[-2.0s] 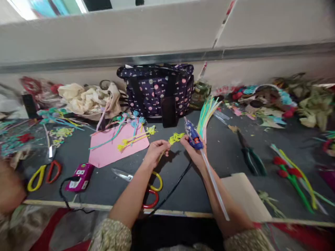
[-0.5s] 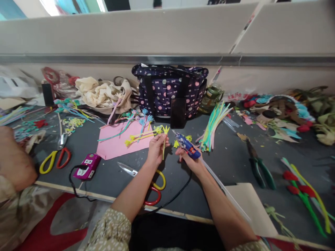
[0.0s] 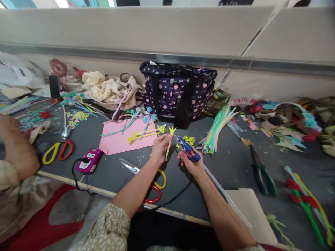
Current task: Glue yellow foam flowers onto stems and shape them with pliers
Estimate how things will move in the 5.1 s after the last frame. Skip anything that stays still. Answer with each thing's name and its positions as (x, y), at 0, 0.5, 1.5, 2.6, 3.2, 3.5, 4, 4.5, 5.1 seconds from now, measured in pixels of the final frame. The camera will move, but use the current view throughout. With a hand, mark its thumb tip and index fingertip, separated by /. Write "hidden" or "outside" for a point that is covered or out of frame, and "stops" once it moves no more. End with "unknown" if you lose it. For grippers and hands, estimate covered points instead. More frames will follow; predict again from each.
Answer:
blue hot glue gun: (188, 150) (190, 150) (192, 150) (190, 150) (189, 150) (189, 149) (198, 140) (193, 140) (187, 140)
left hand: (173, 136)/(172, 136) (174, 137)/(173, 137) (174, 137)/(174, 137) (174, 137)/(174, 137) (174, 137)/(173, 137) (173, 136)/(172, 136) (169, 133)/(167, 136) stops
right hand: (179, 153)/(179, 149) (180, 151)/(181, 153) (180, 151)/(182, 155) (179, 152)/(180, 152) (178, 152)/(180, 153) (178, 151)/(180, 152) (188, 145)/(190, 145) unknown

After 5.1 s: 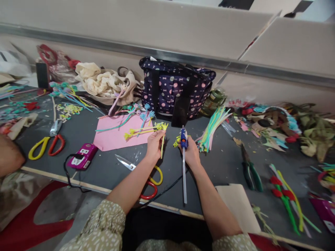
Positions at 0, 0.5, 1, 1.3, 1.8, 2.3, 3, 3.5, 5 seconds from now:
blue hot glue gun: (184, 138) (194, 137) (199, 137) (199, 137) (199, 138) (200, 138) (199, 138) (198, 139) (192, 147)
yellow pipe-cleaner flower stem: (163, 141) (165, 141) (168, 143) (169, 145) (170, 149) (171, 151) (171, 151) (171, 152) (170, 142)
left hand: (166, 131)/(164, 134) (169, 133)/(167, 134) (173, 136)/(171, 136) (176, 139)/(173, 139) (178, 142)/(176, 143) (180, 145)/(177, 147) (180, 147)/(178, 149) (180, 148)/(178, 149) (172, 134)/(170, 135)
right hand: (182, 145)/(183, 142) (185, 141)/(187, 141) (188, 139)/(190, 140) (186, 140)/(190, 141) (187, 140)/(190, 141) (188, 141)/(191, 141) (188, 142)/(191, 142) (187, 142)/(191, 142) (183, 148)/(182, 147)

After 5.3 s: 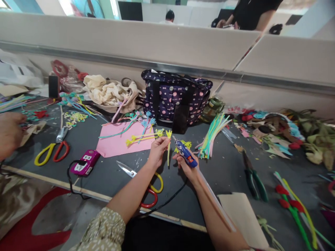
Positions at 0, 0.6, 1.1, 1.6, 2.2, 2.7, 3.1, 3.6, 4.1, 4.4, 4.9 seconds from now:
blue hot glue gun: (186, 154) (186, 154) (186, 154) (186, 154) (186, 155) (185, 155) (185, 155) (185, 156) (184, 156) (184, 155) (193, 148)
right hand: (177, 157)/(177, 156) (177, 156)/(176, 157) (177, 156)/(176, 153) (176, 157)/(177, 154) (176, 157)/(177, 156) (175, 158)/(177, 154) (175, 157)/(176, 154) (175, 158)/(176, 156) (175, 158)/(177, 157) (175, 158)/(177, 157) (185, 150)/(186, 150)

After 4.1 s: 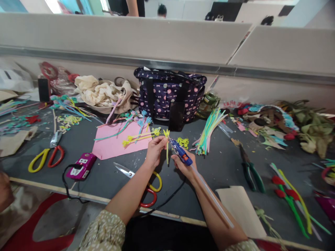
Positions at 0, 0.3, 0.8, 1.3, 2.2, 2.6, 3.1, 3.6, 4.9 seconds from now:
blue hot glue gun: (181, 153) (181, 153) (190, 145) (187, 142) (197, 141) (201, 141) (200, 141) (198, 141) (197, 142)
yellow pipe-cleaner flower stem: (167, 147) (167, 147) (163, 143) (163, 146) (165, 150) (167, 154) (166, 156) (165, 157) (167, 161)
left hand: (168, 139)/(167, 139) (167, 139)/(167, 139) (164, 136)/(162, 137) (165, 137)/(164, 138) (170, 141)/(169, 142) (175, 146)/(172, 147) (175, 146)/(173, 148) (175, 148)/(174, 151) (179, 152)/(177, 154)
right hand: (173, 156)/(174, 155) (172, 156)/(174, 155) (181, 147)/(183, 148) (184, 149)/(186, 147) (188, 144)/(190, 144) (188, 143)/(189, 144) (188, 144)/(189, 144) (185, 145)/(188, 146) (184, 145)/(187, 146)

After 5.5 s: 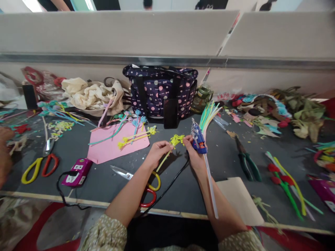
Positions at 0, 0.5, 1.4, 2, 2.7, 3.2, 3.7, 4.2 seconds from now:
yellow pipe-cleaner flower stem: (167, 155) (163, 143) (163, 145) (167, 148) (169, 147) (171, 146) (169, 147) (163, 146)
left hand: (174, 146)/(172, 149) (166, 140)/(165, 142) (166, 139)/(164, 141) (173, 145)/(171, 146) (173, 146)/(172, 146) (173, 147)/(173, 146) (172, 145)/(170, 145) (164, 138)/(162, 140)
right hand: (185, 139)/(189, 142) (181, 142)/(186, 145) (181, 141)/(182, 142) (182, 140)/(185, 142) (182, 140)/(185, 142) (182, 141)/(186, 143) (185, 138)/(187, 140) (185, 138)/(185, 142)

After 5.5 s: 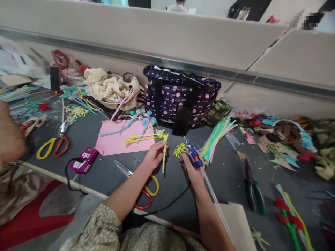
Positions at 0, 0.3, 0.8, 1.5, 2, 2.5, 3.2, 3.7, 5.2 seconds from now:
blue hot glue gun: hidden (191, 154) (202, 155) (199, 154) (197, 155) (215, 154) (193, 153) (185, 158) (184, 159)
yellow pipe-cleaner flower stem: (164, 153) (165, 154) (164, 160) (164, 167) (164, 167) (168, 154) stops
left hand: (166, 142)/(166, 143) (168, 143)/(167, 145) (173, 152)/(171, 154) (177, 160)/(175, 162) (178, 160)/(176, 162) (171, 145)/(170, 148) stops

